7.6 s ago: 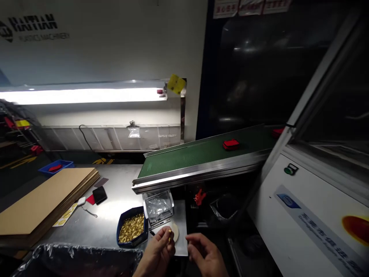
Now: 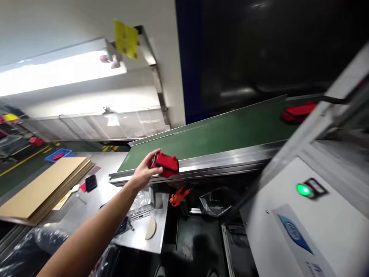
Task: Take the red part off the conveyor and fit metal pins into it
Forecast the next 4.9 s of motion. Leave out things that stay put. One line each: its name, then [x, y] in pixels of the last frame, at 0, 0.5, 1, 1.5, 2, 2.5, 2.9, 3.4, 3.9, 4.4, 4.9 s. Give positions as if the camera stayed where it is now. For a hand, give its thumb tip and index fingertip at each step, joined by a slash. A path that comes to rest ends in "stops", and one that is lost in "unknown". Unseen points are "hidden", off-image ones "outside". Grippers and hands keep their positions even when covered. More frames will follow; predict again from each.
red and black plastic case: [166, 164] [45, 267] outside outside outside outside outside outside outside outside outside
cream half-round pad: [151, 228] [151, 228] [151, 228] [151, 228] [151, 228] [151, 228] [151, 228] [157, 230] [118, 234] [81, 256] [80, 250]
small metal clipper: hidden [83, 234] [88, 235] [89, 223] [93, 220] [129, 229] [128, 231] [132, 228] stops
left hand: [153, 175]/[153, 158] [40, 255]/[60, 240] outside/[39, 261] [42, 269]/[71, 250] [63, 259]/[91, 243] [61, 269]/[87, 247] outside/[82, 254] [60, 269]/[84, 262] [63, 263]/[84, 256] [66, 254]/[78, 255] [64, 251]/[78, 248]

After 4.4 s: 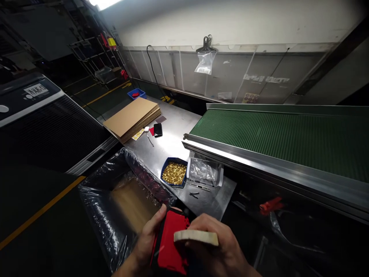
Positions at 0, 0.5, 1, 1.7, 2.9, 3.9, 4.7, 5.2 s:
red and black plastic case: [172, 242] [172, 237] [177, 235] [177, 228] [195, 227] [196, 233] [198, 245] [198, 242]
cream half-round pad: [196, 238] [193, 229] [213, 233] [221, 220] [212, 201] stops
left hand: [165, 206]/[178, 217] [165, 203]/[177, 210] [164, 201]/[180, 203] [163, 198]/[179, 199] [181, 216]/[182, 197] [200, 260]/[191, 199] outside/[198, 218] [199, 260]/[197, 218]
right hand: [192, 245]/[188, 240] [193, 239]/[190, 234] [204, 236]/[204, 232] [212, 219]/[211, 214] [205, 225]/[200, 210] [215, 270]/[206, 213] [226, 227]/[206, 226] [215, 230]/[200, 216]

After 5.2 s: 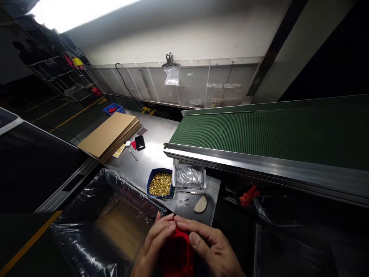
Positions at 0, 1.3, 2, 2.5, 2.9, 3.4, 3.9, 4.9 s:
red and black plastic case: [176, 255] [174, 245] [151, 247] [150, 257] [147, 253] [142, 256] [147, 259] [152, 258]
small metal clipper: [184, 202] [184, 202] [184, 202] [178, 202] [139, 210] [128, 224] [133, 226] [132, 242]
left hand: [177, 274]/[174, 230] [176, 270]/[160, 219] [124, 227]/[155, 218] [120, 229]/[152, 221] [126, 221]/[151, 215] [133, 218]/[159, 222] [139, 220]/[161, 219] [127, 228]/[155, 216]
right hand: [191, 238]/[178, 226] outside/[182, 217] [185, 210]/[183, 216] [185, 204]/[184, 203] [157, 217]/[152, 212] [150, 239]/[138, 231] [152, 241]/[144, 238] [151, 252]/[146, 255]

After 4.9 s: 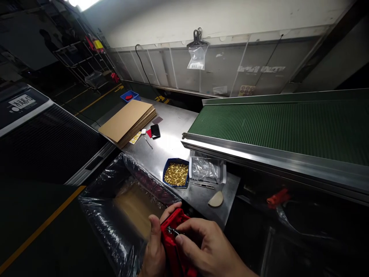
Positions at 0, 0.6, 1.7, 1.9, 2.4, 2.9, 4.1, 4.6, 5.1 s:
red and black plastic case: [178, 245] [182, 247] [181, 252] [189, 253] [183, 254] [182, 250] [199, 251] [205, 239] [207, 249]
small metal clipper: [173, 232] [183, 227] [180, 241] [193, 230] [184, 236] outside [228, 211] [239, 204] [242, 210]
left hand: [153, 212]/[177, 204] [155, 212]/[179, 204] [164, 210]/[191, 211] [166, 210]/[193, 215] [170, 207]/[188, 227] [168, 212]/[194, 216] unknown
right hand: [179, 240]/[173, 242] [189, 236]/[182, 226] [190, 244]/[179, 233] [197, 233]/[188, 222] [191, 236]/[181, 229] outside/[197, 261] [223, 201]/[210, 207] [230, 195]/[220, 212] [225, 204]/[214, 213]

